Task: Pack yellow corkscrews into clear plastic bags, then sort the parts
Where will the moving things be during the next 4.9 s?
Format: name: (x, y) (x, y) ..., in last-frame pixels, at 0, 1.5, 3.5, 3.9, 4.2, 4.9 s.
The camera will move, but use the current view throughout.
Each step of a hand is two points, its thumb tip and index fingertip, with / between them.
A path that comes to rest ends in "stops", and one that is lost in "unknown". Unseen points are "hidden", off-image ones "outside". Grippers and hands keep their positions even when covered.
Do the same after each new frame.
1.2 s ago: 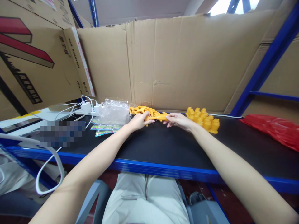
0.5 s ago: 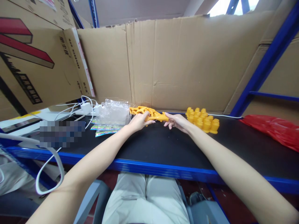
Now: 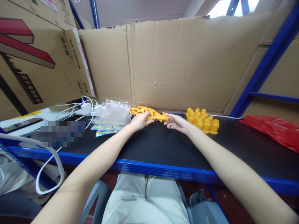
yellow T-handle corkscrew: (152, 118) (173, 112) (181, 114) stops
yellow corkscrew sleeve: (163, 118) hidden hidden hidden hidden (185, 117)
yellow T-handle corkscrew: hidden hidden (159, 114) (151, 105) (148, 113) (148, 115)
yellow corkscrew sleeve: hidden hidden hidden (170, 124) (165, 123) (163, 120)
left hand: (153, 121)/(149, 118) (153, 122)/(153, 120) (159, 114)/(161, 114) (151, 102)/(150, 102) (144, 108)/(143, 111) (143, 112)/(141, 114)
right hand: (165, 114)/(164, 119) (177, 118)/(176, 117) unknown

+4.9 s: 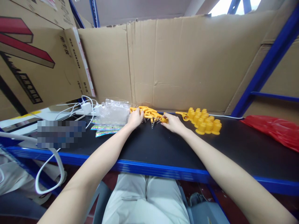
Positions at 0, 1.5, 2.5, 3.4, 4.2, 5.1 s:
left hand: (143, 111)/(142, 113) (151, 121)/(150, 118) (151, 122)/(150, 117) stops
right hand: (162, 123)/(162, 120) (166, 114)/(167, 117) (167, 120)/(165, 115) (166, 117)/(165, 119) stops

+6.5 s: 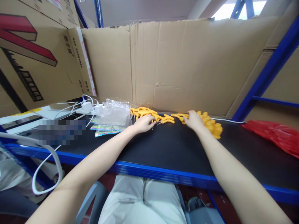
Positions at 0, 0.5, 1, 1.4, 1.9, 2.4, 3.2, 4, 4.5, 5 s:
yellow T-handle corkscrew: hidden (166, 118) (164, 119) (163, 109) (149, 104) (152, 112) (155, 118) stops
yellow corkscrew sleeve: hidden (203, 133) (187, 128) (175, 125) (170, 125) (172, 120) (170, 121) (167, 121) stops
left hand: (155, 123)/(156, 122) (168, 122)/(171, 118) (166, 123)/(167, 123) (164, 111)/(165, 112) (148, 108)/(151, 103) (149, 115)/(149, 114) (149, 120)/(151, 120) (152, 122)/(152, 118) stops
right hand: (185, 117)/(188, 114) (195, 124)/(200, 122) unknown

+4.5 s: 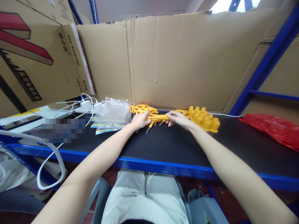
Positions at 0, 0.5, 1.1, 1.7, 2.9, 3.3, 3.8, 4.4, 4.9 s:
yellow T-handle corkscrew: (154, 116) (153, 116) (154, 116) (154, 116) (156, 116) (156, 116) (157, 116) (157, 116) (168, 106)
yellow corkscrew sleeve: (163, 117) (164, 116) (163, 116) (165, 116) (167, 117) (166, 116) (166, 117) (167, 117) (181, 105)
left hand: (151, 120)/(150, 117) (151, 119)/(150, 115) (150, 120)/(149, 115) (152, 120)/(151, 115) (159, 120)/(154, 115) (159, 119)/(154, 115) (159, 121)/(154, 116) (159, 121)/(154, 115) (158, 119)/(156, 109)
right hand: (165, 115)/(166, 117) (166, 112)/(167, 121) (165, 115)/(165, 118) (167, 110)/(167, 119) (168, 108)/(169, 119) (167, 108)/(169, 119) (170, 112)/(171, 119) (168, 112)/(170, 118) (183, 103)/(183, 106)

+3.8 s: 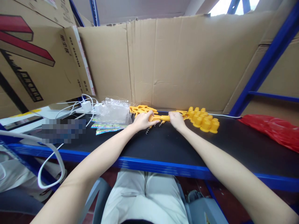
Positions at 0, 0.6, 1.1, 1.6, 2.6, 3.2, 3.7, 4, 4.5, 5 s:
yellow T-handle corkscrew: (156, 117) (157, 117) (168, 107) (173, 112) (175, 111) stops
yellow corkscrew sleeve: (166, 118) (167, 117) (181, 105) (178, 114) stops
yellow T-handle corkscrew: hidden hidden (166, 119) (166, 119) (166, 119) (172, 117) hidden hidden hidden (168, 120)
yellow T-handle corkscrew: hidden hidden (143, 122) (143, 122) (143, 122) (143, 122) (143, 122) (143, 122) (143, 122) (153, 125)
left hand: (159, 122)/(153, 116) (159, 122)/(154, 115) (157, 119)/(156, 109) (155, 120)/(155, 121) (158, 127)/(161, 127) (171, 119)/(176, 114) (176, 118)/(178, 116) (178, 117)/(178, 116) (179, 117)/(177, 114) (161, 122)/(169, 123)
right hand: (169, 112)/(170, 120) (168, 112)/(169, 119) (183, 104)/(183, 107) (176, 115)/(179, 113) (179, 118)/(178, 116) (182, 118)/(183, 115) (181, 116)/(182, 116) (190, 114)/(188, 111) (198, 120)/(196, 118) unknown

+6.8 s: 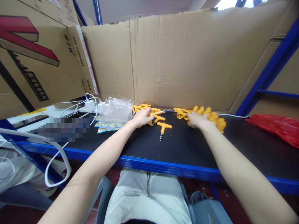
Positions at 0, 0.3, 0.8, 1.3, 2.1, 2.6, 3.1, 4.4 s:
yellow corkscrew sleeve: hidden (180, 121) (177, 123) (173, 118) (175, 117) (170, 116) stops
left hand: (153, 116)/(152, 113) (152, 117)/(151, 115) (152, 117)/(152, 117) (152, 119)/(152, 117) (151, 120)/(152, 118) (154, 119)/(153, 119) stops

